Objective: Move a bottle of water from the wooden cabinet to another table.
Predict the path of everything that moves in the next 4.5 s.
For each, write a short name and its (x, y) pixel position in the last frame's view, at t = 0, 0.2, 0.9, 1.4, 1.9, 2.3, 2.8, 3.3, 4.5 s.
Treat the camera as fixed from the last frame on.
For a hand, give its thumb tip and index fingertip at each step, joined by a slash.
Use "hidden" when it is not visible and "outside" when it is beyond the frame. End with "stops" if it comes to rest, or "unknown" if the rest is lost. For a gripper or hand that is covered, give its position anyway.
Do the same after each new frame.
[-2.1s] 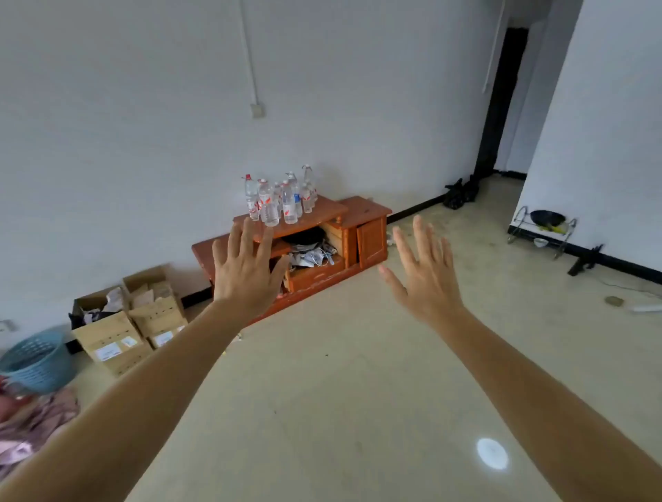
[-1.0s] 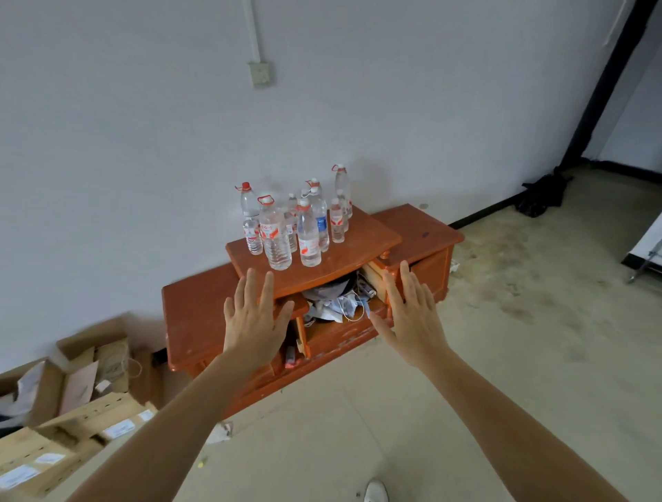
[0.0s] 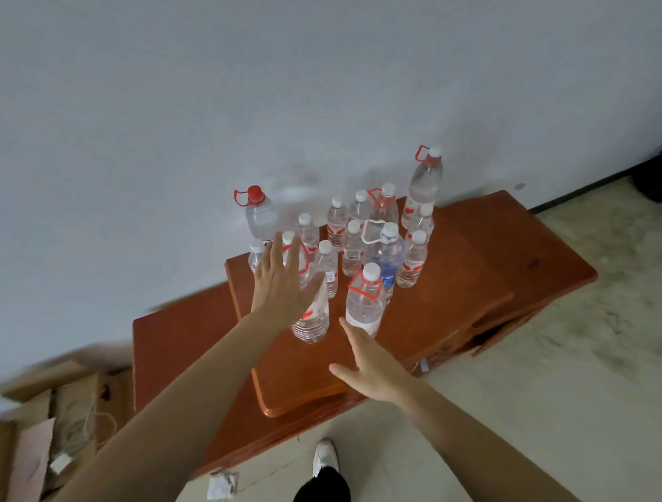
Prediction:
large ribbed water bottle with red handle: (310, 305) (308, 300) (254, 333) (296, 362) (300, 362) (299, 363) (342, 470) outside hidden
left hand: (321, 269)/(296, 234) (312, 264)/(306, 247) (210, 294)/(190, 301) (260, 344)/(237, 352) (293, 372)/(283, 326) (284, 376)/(281, 335) (329, 493)/(352, 440) unknown
right hand: (327, 363)/(340, 314) (303, 342)/(330, 297) (278, 360)/(278, 312) (308, 368)/(301, 328) (309, 371)/(299, 322) (312, 369)/(304, 328) outside/(376, 459) unknown

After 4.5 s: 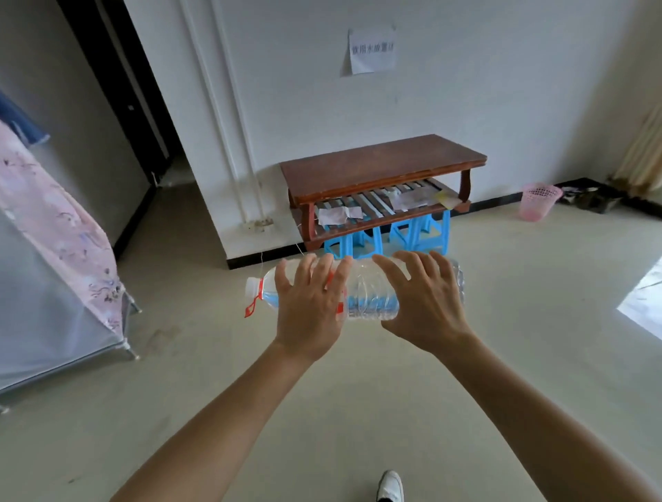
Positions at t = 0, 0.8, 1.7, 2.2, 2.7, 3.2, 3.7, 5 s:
large ribbed water bottle with red handle: (357, 289) (359, 176) (376, 147) (355, 161) (342, 156) (344, 158) (333, 127) (331, 126)
left hand: (344, 311)/(342, 259) (355, 192)/(350, 164) (372, 155)/(369, 142) (353, 165)/(349, 158) (335, 158)/(316, 159) (334, 150)/(330, 163) (338, 118)/(323, 118) (328, 144)/(318, 147)
right hand: (383, 325)/(386, 260) (371, 192)/(369, 163) (383, 153)/(380, 141) (362, 164)/(358, 157) (348, 162)/(350, 155) (350, 161)/(349, 155) (336, 139)/(341, 133) (342, 141)/(340, 140)

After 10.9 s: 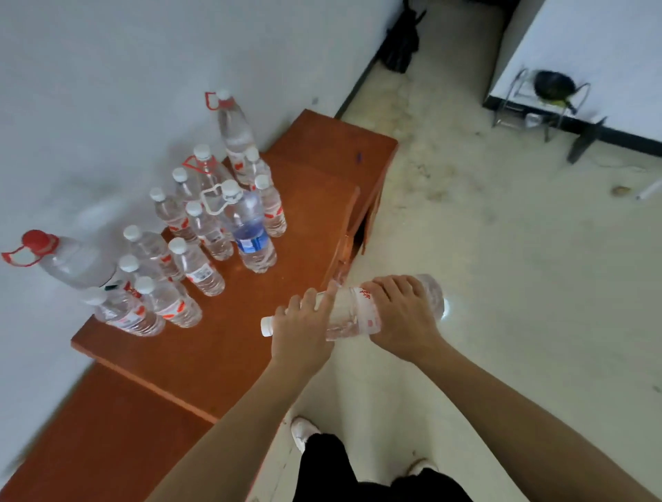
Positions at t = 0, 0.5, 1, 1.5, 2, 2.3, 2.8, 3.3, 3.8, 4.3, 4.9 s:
large smooth water bottle with red handle: (357, 309) outside outside hidden hidden hidden hidden hidden hidden hidden hidden
left hand: (334, 337)/(330, 285) outside outside unknown
right hand: (369, 327)/(368, 291) outside unknown

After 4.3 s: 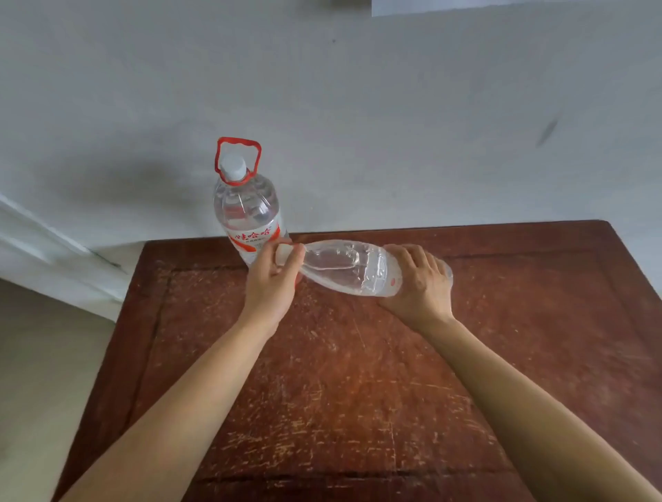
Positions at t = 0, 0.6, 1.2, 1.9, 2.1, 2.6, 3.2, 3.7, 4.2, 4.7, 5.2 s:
large smooth water bottle with red handle: (364, 269) (368, 219) (360, 234) (360, 234) (360, 234) hidden hidden hidden hidden hidden hidden
left hand: (301, 244)/(300, 246) (366, 180)/(357, 154) (334, 252)/(317, 215) (130, 385)/(46, 342) outside unknown
right hand: (368, 290)/(386, 252) (338, 259)/(364, 219) (383, 276)/(402, 241) (279, 320)/(282, 235) (138, 472)/(119, 375) unknown

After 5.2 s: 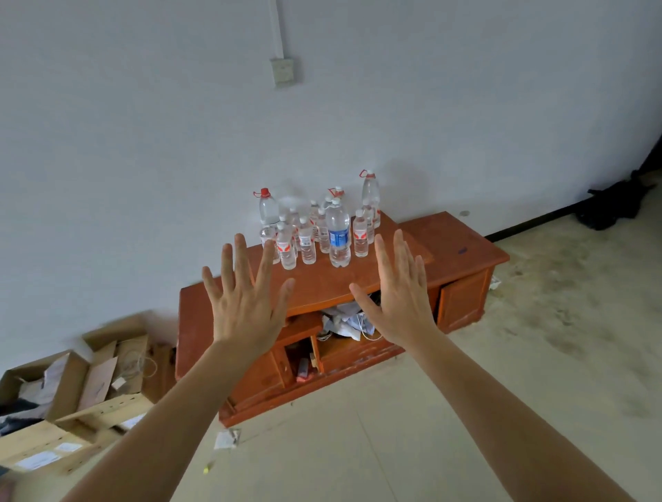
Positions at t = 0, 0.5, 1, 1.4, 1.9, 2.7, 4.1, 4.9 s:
blue-label Aquafina water bottle: (338, 234) (338, 234) (338, 234) (342, 235) (314, 260) (312, 289) (398, 364) hidden
left hand: (286, 280)/(265, 243) (303, 209)/(290, 189) (339, 188)/(331, 172) (341, 203)/(339, 203) (298, 226)/(296, 230) (308, 283)/(298, 263) (372, 340)/(393, 325) unknown
right hand: (354, 283)/(381, 236) (347, 227)/(364, 193) (354, 212)/(371, 190) (343, 226)/(346, 208) (326, 257)/(323, 242) (322, 279)/(306, 259) (394, 376)/(419, 344) unknown

